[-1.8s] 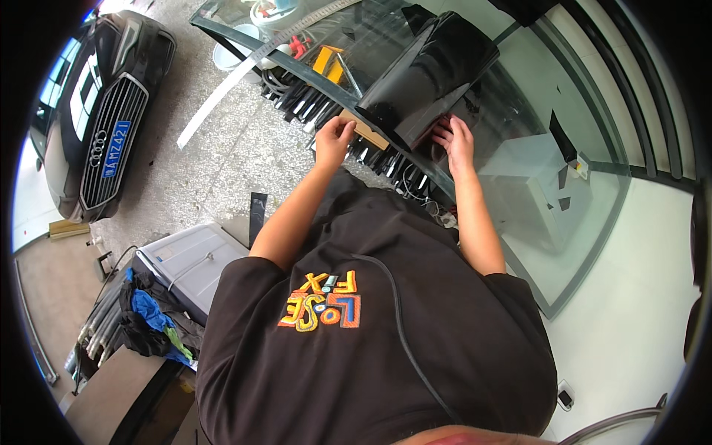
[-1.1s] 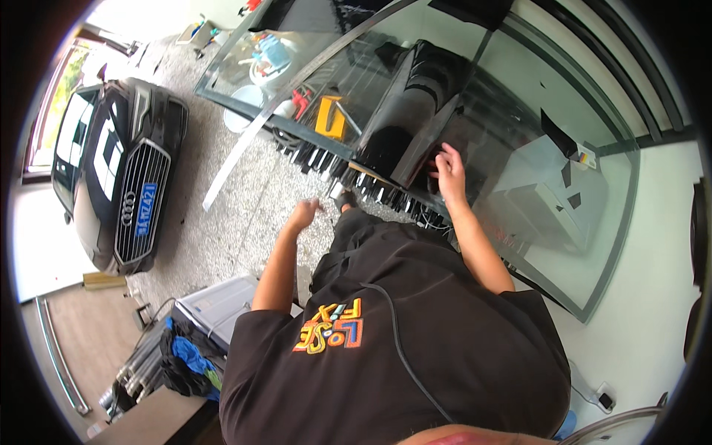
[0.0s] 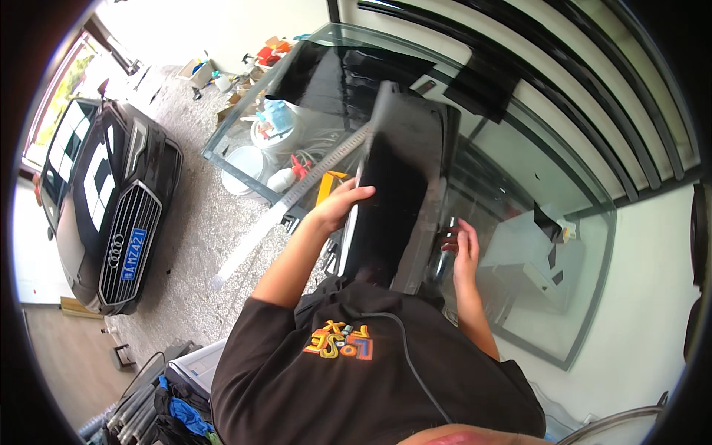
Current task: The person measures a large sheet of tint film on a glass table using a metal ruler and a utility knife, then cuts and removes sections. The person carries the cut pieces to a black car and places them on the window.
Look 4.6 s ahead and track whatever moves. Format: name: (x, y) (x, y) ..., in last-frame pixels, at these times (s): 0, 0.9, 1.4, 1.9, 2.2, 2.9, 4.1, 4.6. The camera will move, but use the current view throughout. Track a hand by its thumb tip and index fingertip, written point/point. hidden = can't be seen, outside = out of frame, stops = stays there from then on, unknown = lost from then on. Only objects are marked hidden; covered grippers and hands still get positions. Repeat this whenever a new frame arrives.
curled dark tint film sheet: (400, 187) (170, 236) (187, 193) (205, 173) (220, 169) (288, 239) (239, 360) (204, 386)
wide dark tint film sheet: (339, 75) (362, 77) (383, 43) (501, 115) (505, 206) (492, 222) (489, 195) (387, 155)
left hand: (370, 189)/(375, 182) (163, 267)/(163, 259) (173, 229)/(176, 217) (182, 209)/(184, 197) (196, 206)/(198, 192) (268, 280)/(257, 261) (243, 378)/(235, 366) (216, 402)/(208, 392)
right hand: (459, 230)/(457, 217) (285, 85)/(286, 81) outside (624, 43)/(622, 38) (617, 173)/(621, 170) (574, 237)/(575, 227) (525, 197)/(514, 198) (407, 155)/(385, 157)

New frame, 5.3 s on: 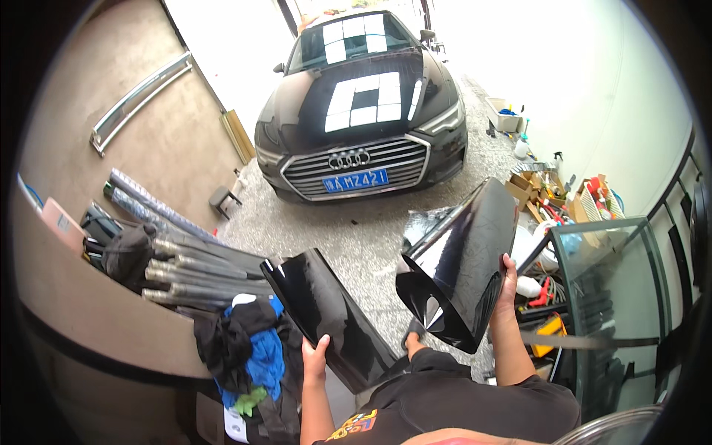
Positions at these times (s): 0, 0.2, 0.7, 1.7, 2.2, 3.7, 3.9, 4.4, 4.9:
curled dark tint film sheet: (328, 318) (320, 263) (361, 161) (462, 66) (458, 52) (441, 31) (431, 27) (401, 15) (384, 3)
wide dark tint film sheet: (462, 267) (462, 219) (473, 148) (521, 73) (502, 44) (466, 27) (457, 26) (427, 17) (399, 5)
left hand: (328, 335)/(317, 321) (321, 274)/(313, 265) (360, 160)/(354, 158) (460, 59)/(455, 60) (459, 46)/(455, 48) (441, 27)/(438, 29) (431, 24)/(428, 25) (406, 16)/(401, 17) (381, 3)/(379, 3)
right hand: (509, 254)/(488, 246) (500, 212)/(481, 203) (502, 146)/(490, 142) (536, 77)/(531, 78) (519, 48)/(514, 50) (475, 28)/(472, 30) (464, 27)/(460, 27) (434, 15)/(430, 15) outside

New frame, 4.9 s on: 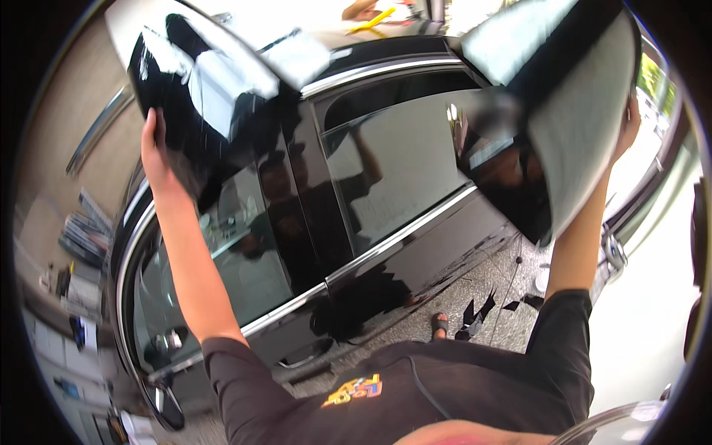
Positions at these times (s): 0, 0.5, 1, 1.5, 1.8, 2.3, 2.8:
curled dark tint film sheet: (209, 95) (204, 56) (195, 98) (200, 95) (208, 100) stops
wide dark tint film sheet: (551, 113) (289, 1) (279, 46) (291, 51) (286, 47) stops
left hand: (154, 119)/(169, 104) (153, 78)/(164, 73) (152, 101)/(167, 106) (179, 100)/(158, 106) (181, 103)/(155, 94) (436, 307)/(445, 289) (572, 299)/(578, 276)
right hand: (630, 96)/(600, 68) outside (321, 10)/(329, 20) (311, 39)/(324, 16) (332, 33)/(339, 16) (468, 305)/(473, 301) (525, 331)/(521, 333)

